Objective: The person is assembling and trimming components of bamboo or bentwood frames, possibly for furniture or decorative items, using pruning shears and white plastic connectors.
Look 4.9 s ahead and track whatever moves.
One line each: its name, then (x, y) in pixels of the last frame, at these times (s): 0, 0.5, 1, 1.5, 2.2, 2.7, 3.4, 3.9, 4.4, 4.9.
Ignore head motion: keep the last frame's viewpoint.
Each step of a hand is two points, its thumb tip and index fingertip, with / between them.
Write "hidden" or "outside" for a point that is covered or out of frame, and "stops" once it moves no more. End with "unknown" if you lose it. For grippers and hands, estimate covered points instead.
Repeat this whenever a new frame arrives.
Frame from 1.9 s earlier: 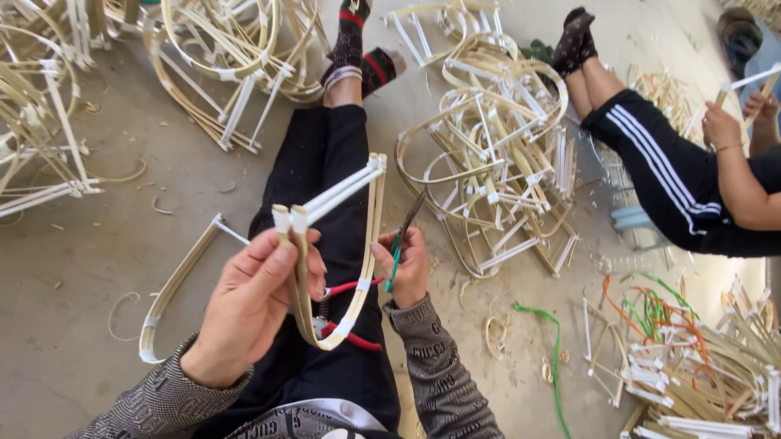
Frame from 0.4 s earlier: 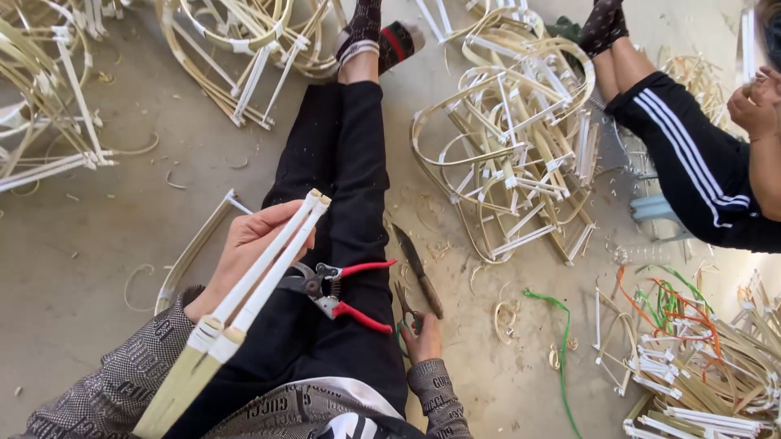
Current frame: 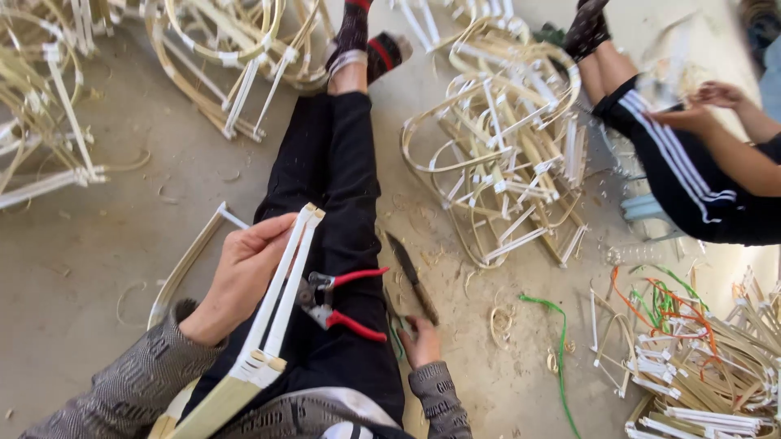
red-handled pruning shears: (332, 301) (332, 301) (325, 291) (322, 295) (330, 308) (356, 268) (344, 268) (331, 319) (328, 313) (323, 306)
U-shaped bamboo frame with white crossbar: (254, 335) (289, 333) (258, 376) (277, 390) (289, 400) (233, 297) (291, 346) (263, 360) (284, 353) (274, 351)
left hand: (295, 234)/(311, 221) (293, 260)/(310, 249) (267, 292)/(286, 279) (287, 324)/(303, 304) (295, 343)/(315, 326) (172, 255)/(189, 215) (313, 293)/(322, 267) (295, 286)/(306, 272) (318, 300)/(330, 287) (313, 299)/(327, 284)
right hand: (402, 330)/(410, 317) (336, 340)/(350, 278) (345, 319)/(341, 281) (342, 343)/(337, 297) (336, 344)/(334, 308) (343, 310)/(343, 294) (317, 304)/(317, 287) (319, 344)/(342, 277) (324, 303)/(348, 278) (322, 296)/(341, 277)

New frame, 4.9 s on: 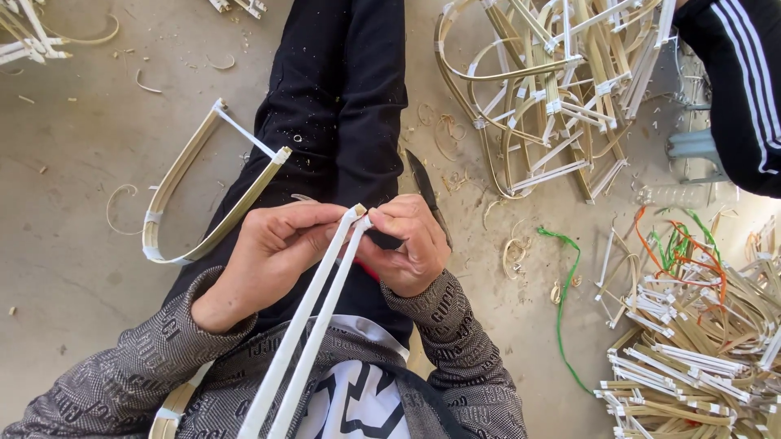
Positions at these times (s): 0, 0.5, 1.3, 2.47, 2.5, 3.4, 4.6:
red-handled pruning shears: (364, 261) (364, 261) (364, 261) (364, 261) (364, 261) (364, 261) (339, 236)
U-shaped bamboo frame with white crossbar: (297, 327) (248, 279) (472, 120) (520, 116) stops
U-shaped bamboo frame with white crossbar: (210, 183) (210, 183) (210, 183) (343, 187) (341, 186) (264, 240) (324, 353)
left hand: (335, 229)/(352, 213) (306, 188)/(320, 174) (224, 159)/(214, 126) (277, 312)/(300, 300) (273, 307)/(297, 293) (205, 124)/(217, 92) (298, 238)/(310, 234)
right hand: (345, 226)/(373, 211) (347, 236)/(357, 191) (494, 177)/(488, 162) (332, 202)/(326, 182) (335, 198)/(328, 181) (284, 361)/(286, 311) (384, 241)/(382, 191)

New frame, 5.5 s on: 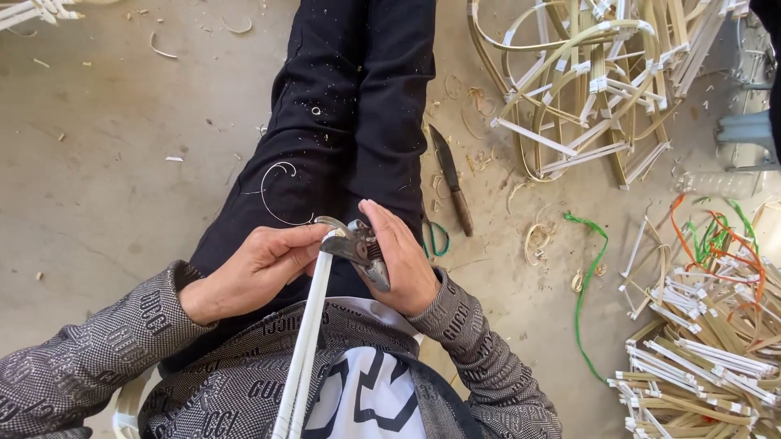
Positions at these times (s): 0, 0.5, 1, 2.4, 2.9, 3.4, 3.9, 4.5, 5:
red-handled pruning shears: (359, 248) (372, 216) (405, 172) (410, 245) (368, 254) (366, 210) (333, 230) stops
U-shaped bamboo frame with white crossbar: (299, 348) (304, 339) (337, 256) (300, 335) (282, 343) (282, 322) (247, 158) (353, 156) outside
bunch of bamboo frames: (37, 10) (37, 10) (37, 10) (37, 10) hidden hidden hidden hidden outside
left hand: (317, 249)/(340, 231) (287, 231)/(315, 207) (262, 342)/(300, 255) (324, 229)/(344, 212) (324, 254)/(349, 234) (289, 223)/(317, 203) (138, 111)/(132, 35) (291, 169)/(289, 76) outside
right hand: (362, 260)/(367, 202) (364, 233)/(373, 220) (357, 198)/(358, 181) (382, 255)/(383, 229) (364, 266)/(370, 208) (363, 226)/(372, 209) (369, 249)/(365, 199) (405, 211)/(396, 195) (563, 138)/(548, 122)

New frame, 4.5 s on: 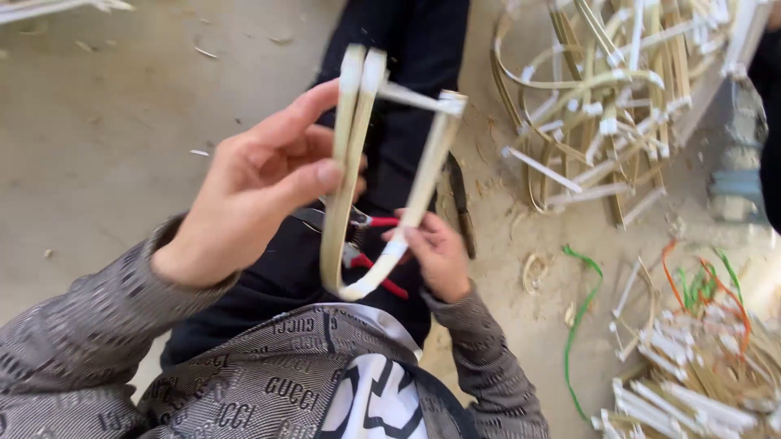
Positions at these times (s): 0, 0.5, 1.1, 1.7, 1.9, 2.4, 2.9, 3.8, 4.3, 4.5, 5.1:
red-handled pruning shears: (356, 241) (356, 241) (356, 241) (335, 239) (341, 237) (417, 233) (403, 242) (373, 257) (435, 196) (427, 182) (425, 226)
U-shaped bamboo frame with white crossbar: (384, 171) (726, 39) (726, 39) (726, 39) (726, 39) (726, 39) hidden hidden hidden hidden hidden
bunch of bamboo frames: hidden outside (119, 60) (168, 76) stops
U-shaped bamboo frame with white crossbar: hidden hidden (110, 87) (140, 102) (162, 178) (285, 325) (306, 343) (313, 357) (307, 192) (382, 251) (324, 341)
left hand: (328, 177)/(334, 92) outside (233, 71)/(234, 75) (161, 37)/(180, 38) (132, 26)/(141, 4) (311, 199)/(338, 190) (329, 236)/(348, 229) (330, 253)/(354, 234) (241, 183)/(251, 109) (319, 315)/(371, 259) (351, 234)/(377, 215)
right hand: (412, 227)/(403, 211) (564, 173)/(551, 157) (386, 212)/(378, 194) (350, 276)/(349, 210) (360, 274)/(360, 209) (403, 241)/(418, 200) (399, 255)/(404, 207) (371, 266)/(376, 235) (398, 226)/(396, 198) (376, 207)/(382, 184) (392, 251)/(391, 229)

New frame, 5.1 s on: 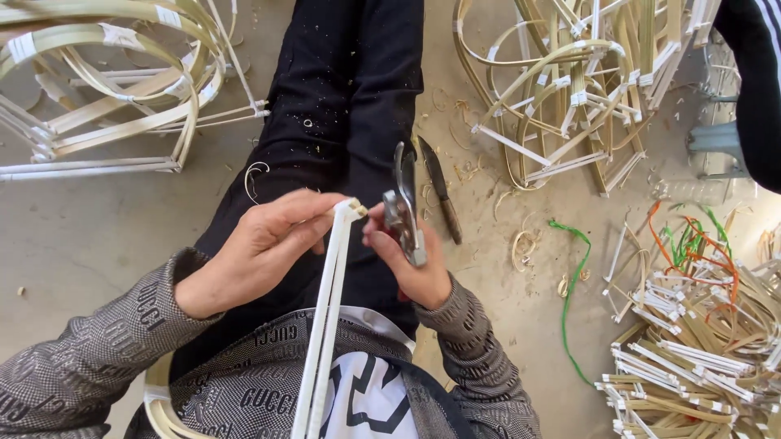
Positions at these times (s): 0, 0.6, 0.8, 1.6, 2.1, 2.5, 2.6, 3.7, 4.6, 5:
red-handled pruning shears: (405, 210) (419, 252) (413, 249) (405, 252) (400, 256) (385, 265) (362, 264) (348, 234) (315, 236) (315, 236)
U-shaped bamboo frame with white crossbar: (307, 335) (305, 340) (304, 340) (313, 338) (301, 332) (307, 338) (309, 334) (290, 339) (341, 170) (376, 114)
left hand: (326, 226)/(351, 204) (321, 230)/(341, 215) (320, 234)/(339, 217) (324, 236)/(343, 220) (312, 240)/(333, 219) (316, 241)/(337, 225) (316, 244)/(338, 227) (301, 249)/(328, 224) (277, 223)/(284, 135) (270, 208)/(263, 137)
right hand: (374, 239)/(372, 217) (382, 262)/(380, 253) (385, 262)/(383, 254) (383, 261)/(381, 248) (378, 270)/(376, 240) (364, 277)/(362, 245) (356, 280)/(355, 244) (350, 243)/(356, 219) (360, 214)/(355, 195) (402, 202)/(405, 183)

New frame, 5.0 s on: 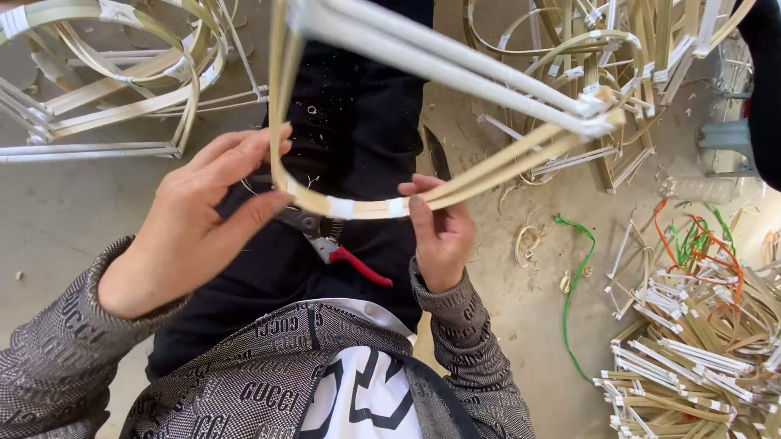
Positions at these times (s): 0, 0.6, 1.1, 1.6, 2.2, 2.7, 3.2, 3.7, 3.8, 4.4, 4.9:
red-handled pruning shears: (327, 241) (327, 241) (327, 241) (327, 241) (327, 241) (327, 241) (327, 241) (362, 190) (419, 180) (406, 196) (382, 200)
U-shaped bamboo frame with white crossbar: (409, 110) (425, 104) (700, 31) (678, 25) (678, 25) (678, 25) (678, 25) (678, 25) (678, 25) hidden hidden
U-shaped bamboo frame with white crossbar: hidden (77, 78) (77, 78) (87, 123) (357, 191) (368, 136) (300, 229) (241, 303) (250, 310) (240, 176) (306, 294)
left hand: (284, 200)/(283, 126) (258, 175)/(276, 183) (94, 119)/(95, 89) (75, 187)/(112, 182) (305, 358)/(331, 347) (261, 246)/(285, 221) (293, 116)/(302, 69) (293, 183)/(316, 158) (295, 188)/(317, 165) (134, 118)/(149, 110) (372, 210)/(387, 172)
right hand: (414, 199)/(419, 179) (435, 216)/(431, 208) (667, 160)/(661, 126) (419, 172)/(405, 152) (412, 172)/(389, 157) (461, 191)/(453, 166) (290, 392)/(259, 347) (373, 227)/(378, 170) (404, 210)/(418, 157) (364, 250)/(361, 187) (347, 230)/(347, 200)

